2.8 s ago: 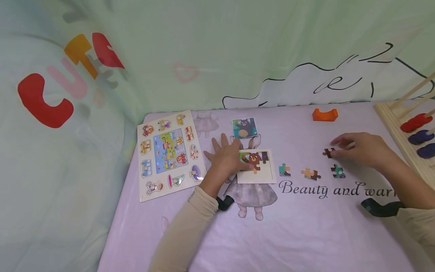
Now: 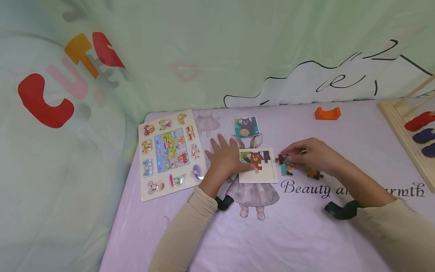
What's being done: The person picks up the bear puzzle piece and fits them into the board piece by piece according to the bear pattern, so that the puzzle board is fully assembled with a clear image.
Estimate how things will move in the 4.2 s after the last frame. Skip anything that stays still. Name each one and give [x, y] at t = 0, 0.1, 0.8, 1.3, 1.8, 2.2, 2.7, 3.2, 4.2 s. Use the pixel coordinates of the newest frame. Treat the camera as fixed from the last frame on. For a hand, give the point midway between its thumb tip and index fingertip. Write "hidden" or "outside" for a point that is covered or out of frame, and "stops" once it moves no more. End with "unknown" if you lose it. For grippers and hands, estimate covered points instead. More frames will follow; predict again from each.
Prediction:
dark brown puzzle piece: [281, 159] [278, 160] [268, 162] stops
right hand: [293, 157] [291, 158] [280, 161] [279, 163] [280, 163] [282, 161] [283, 161] [281, 158] [280, 158]

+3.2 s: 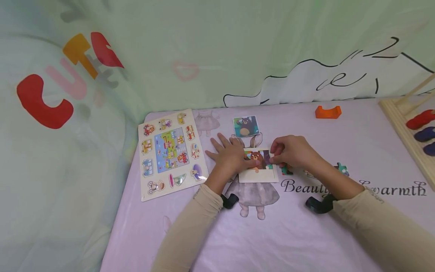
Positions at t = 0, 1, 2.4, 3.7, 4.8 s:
right hand: [281, 157] [280, 158] [280, 158] [295, 164] [296, 168]

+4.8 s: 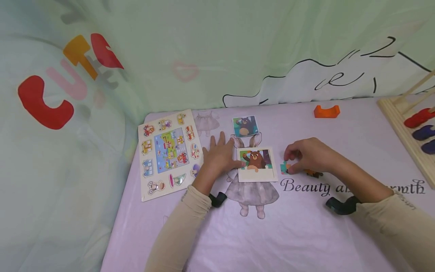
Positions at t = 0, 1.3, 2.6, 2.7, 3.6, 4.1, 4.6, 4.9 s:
teal and brown puzzle piece: [285, 168] [285, 166] [258, 168] [256, 168] [247, 171] stops
right hand: [295, 167] [295, 165] [269, 164] [267, 164] [260, 167] stops

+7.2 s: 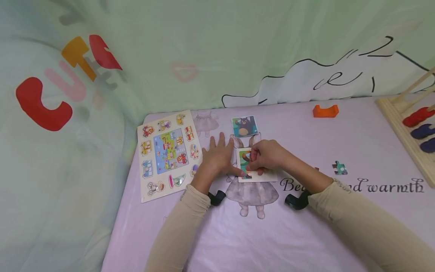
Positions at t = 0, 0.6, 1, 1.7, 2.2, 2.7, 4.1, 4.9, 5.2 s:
right hand: [261, 166] [261, 165] [261, 165] [261, 166] [261, 167] [262, 164] [318, 166] [319, 171] [319, 171]

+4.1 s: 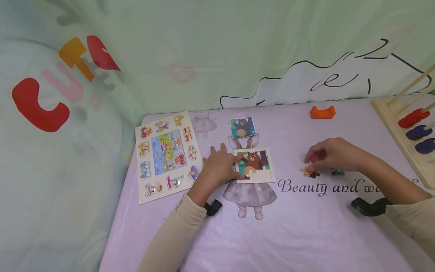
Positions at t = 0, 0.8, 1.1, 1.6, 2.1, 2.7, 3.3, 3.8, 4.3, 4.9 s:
tan and brown puzzle piece: [310, 172] [308, 171] [308, 171] [308, 170] [304, 167] [288, 165] [271, 167] [264, 171] [257, 172] [254, 173]
right hand: [316, 167] [316, 172] [316, 172] [317, 170] [313, 168] [297, 165] [281, 164] [278, 168] [271, 170] [268, 172]

